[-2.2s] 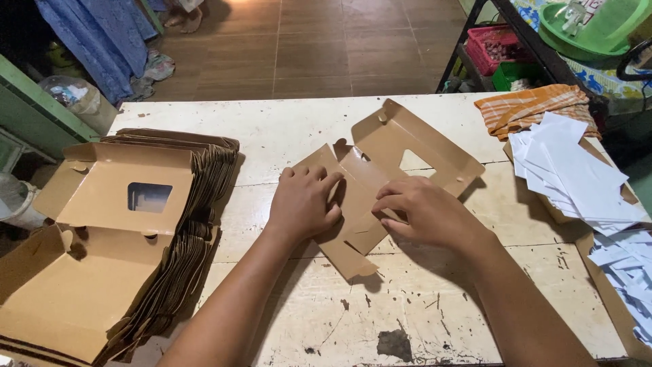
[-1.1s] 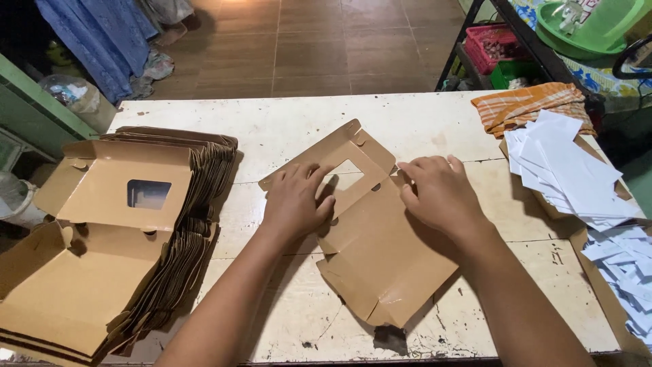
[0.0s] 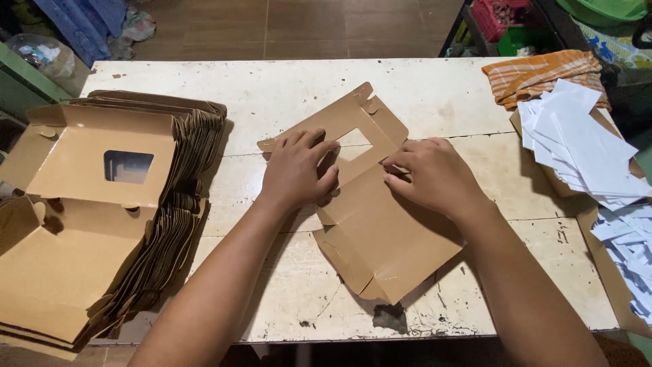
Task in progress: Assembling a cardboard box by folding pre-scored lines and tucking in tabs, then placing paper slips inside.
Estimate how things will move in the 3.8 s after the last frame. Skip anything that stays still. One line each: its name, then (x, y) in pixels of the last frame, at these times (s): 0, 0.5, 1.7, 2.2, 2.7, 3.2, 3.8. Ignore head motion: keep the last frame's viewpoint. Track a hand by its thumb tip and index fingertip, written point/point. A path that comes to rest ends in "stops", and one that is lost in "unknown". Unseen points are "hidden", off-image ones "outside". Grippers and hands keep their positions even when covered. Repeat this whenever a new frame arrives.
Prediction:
brown cardboard box with window: (365, 191) (370, 191) (370, 198) (360, 189) (355, 175) (355, 177) (358, 180)
left hand: (335, 167)/(336, 147) (337, 170)/(340, 150) (339, 173)/(344, 151) (334, 168)/(328, 154) (322, 161)/(303, 140) (322, 161)/(302, 141) (334, 176)/(341, 158)
right hand: (388, 176)/(386, 166) (427, 162)/(414, 136) (387, 191)/(386, 159) (396, 171)/(395, 148) (426, 152)/(441, 136) (403, 166)/(406, 159) (414, 161)/(431, 134)

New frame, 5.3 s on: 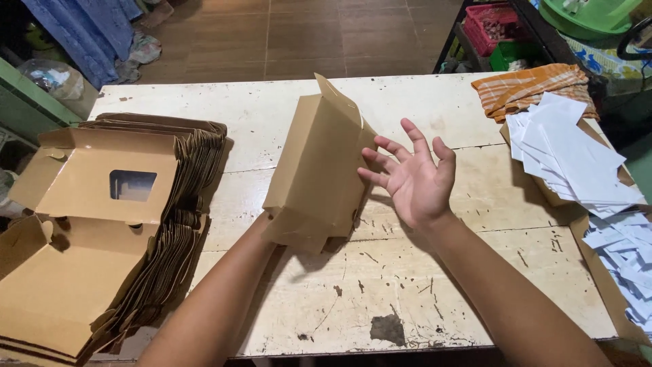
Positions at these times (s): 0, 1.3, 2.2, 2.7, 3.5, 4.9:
brown cardboard box with window: (321, 168) (344, 184) (337, 189) (345, 175) (335, 169) (337, 170)
left hand: (334, 183)/(324, 125) (354, 193)/(375, 160) (376, 157)/(380, 146) (381, 150)/(386, 142) (397, 157)/(401, 153) (400, 158)/(407, 160)
right hand: (438, 139)/(401, 122) (421, 166)/(408, 138) (410, 138)/(399, 146) (450, 129)/(416, 149) (408, 143)/(404, 152) (405, 143)/(412, 150)

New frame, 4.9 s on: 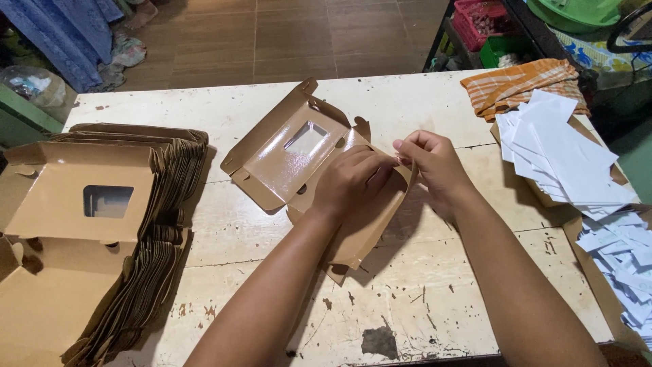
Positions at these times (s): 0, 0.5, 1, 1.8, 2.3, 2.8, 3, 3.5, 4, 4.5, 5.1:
brown cardboard box with window: (324, 175) (325, 175) (322, 176) (323, 177) (322, 176) (323, 178) (322, 176) (316, 178) (346, 171) (342, 161) (328, 155)
left hand: (389, 162)/(396, 164) (390, 163)/(396, 163) (382, 161)/(388, 153) (381, 160)/(386, 149) (379, 157)/(383, 145) (385, 163)/(392, 149) (388, 160)/(392, 148) (379, 155)/(388, 141) (388, 272)/(395, 213) (373, 203)/(372, 192) (353, 178)/(362, 174)
right hand: (394, 145)/(401, 153) (392, 146)/(398, 158) (395, 143)/(390, 161) (402, 143)/(393, 156) (404, 138)/(391, 148) (402, 153)/(379, 117) (404, 147)/(384, 115) (399, 148)/(380, 137) (437, 131)/(425, 124) (409, 166)/(399, 155) (397, 170)/(395, 176)

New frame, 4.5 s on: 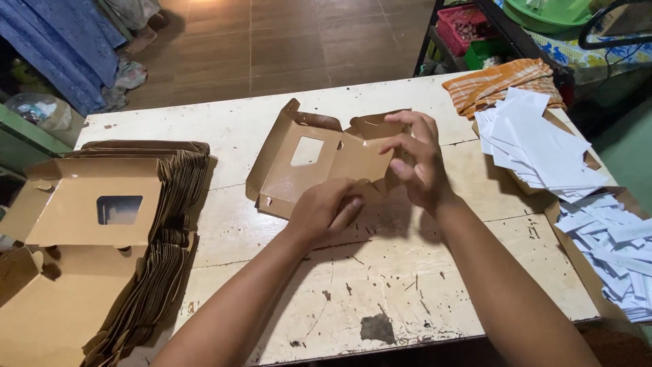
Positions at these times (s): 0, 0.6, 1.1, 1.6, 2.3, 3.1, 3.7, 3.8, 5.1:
brown cardboard box with window: (331, 163) (318, 158) (316, 158) (317, 159) (313, 157) (313, 156) (315, 158) (314, 158) (318, 136)
left hand: (362, 201)/(361, 191) (342, 178)/(351, 175) (340, 177)/(350, 176) (346, 180)/(356, 178) (346, 178)/(355, 180) (347, 177)/(351, 163) (351, 184)/(354, 178) (352, 185)/(354, 177) (312, 160)/(323, 162)
right hand: (391, 163)/(383, 155) (380, 168)/(380, 174) (378, 171)/(384, 175) (361, 174)/(379, 174) (360, 183)/(356, 143) (357, 165)/(351, 140) (371, 188)/(366, 167) (369, 185)/(368, 171) (353, 184)/(354, 183)

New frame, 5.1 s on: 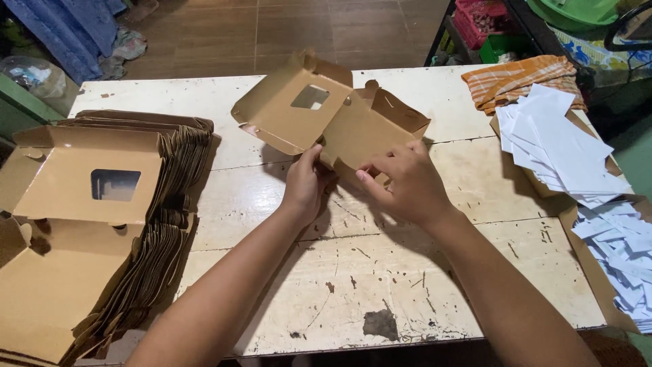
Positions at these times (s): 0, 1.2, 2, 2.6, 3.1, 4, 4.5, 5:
brown cardboard box with window: (331, 120) (404, 147) (404, 147) (366, 110) (354, 110) (344, 122) (346, 119) (334, 108)
left hand: (322, 145)/(333, 148) (355, 164)/(350, 128) (348, 162)/(344, 128) (325, 147)/(340, 179) (296, 126)/(317, 128) (294, 138)/(255, 127) unknown
right hand: (365, 173)/(366, 172) (374, 162)/(367, 164) (368, 157)/(369, 151) (361, 172)/(355, 161) (368, 158)/(370, 141) (415, 125)/(405, 123) (408, 129)/(402, 128) (391, 136)/(384, 124)

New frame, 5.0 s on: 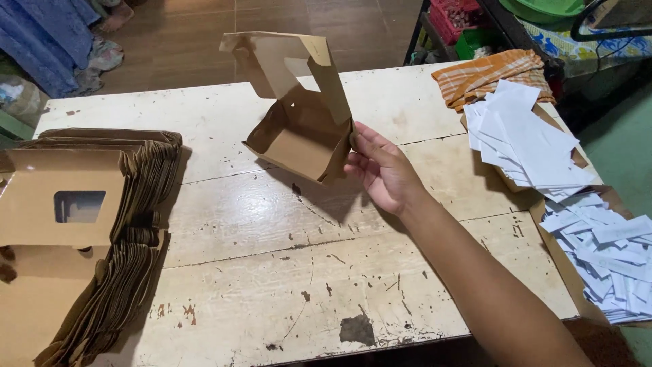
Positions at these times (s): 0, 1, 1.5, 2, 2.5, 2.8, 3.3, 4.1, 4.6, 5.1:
brown cardboard box with window: (301, 112) (289, 118) (287, 114) (289, 116) (304, 118) (325, 122) (305, 136) (290, 127) (289, 123) (278, 138)
left hand: outside/(395, 328) (323, 172)/(320, 164) (321, 170)/(317, 163) (324, 170)/(318, 161) (339, 175)/(331, 150) (346, 183)/(342, 164) (317, 176)/(329, 158) (324, 154)/(322, 160) (324, 154)/(320, 159) (329, 163)/(326, 166)
right hand: (359, 138)/(352, 125) (335, 162)/(341, 142) (339, 160)/(339, 139) (337, 161)/(341, 146) (333, 161)/(356, 118) (345, 163)/(351, 130) (341, 164)/(347, 136) (340, 154)/(340, 151) (330, 163)/(338, 154) (333, 163)/(337, 157)

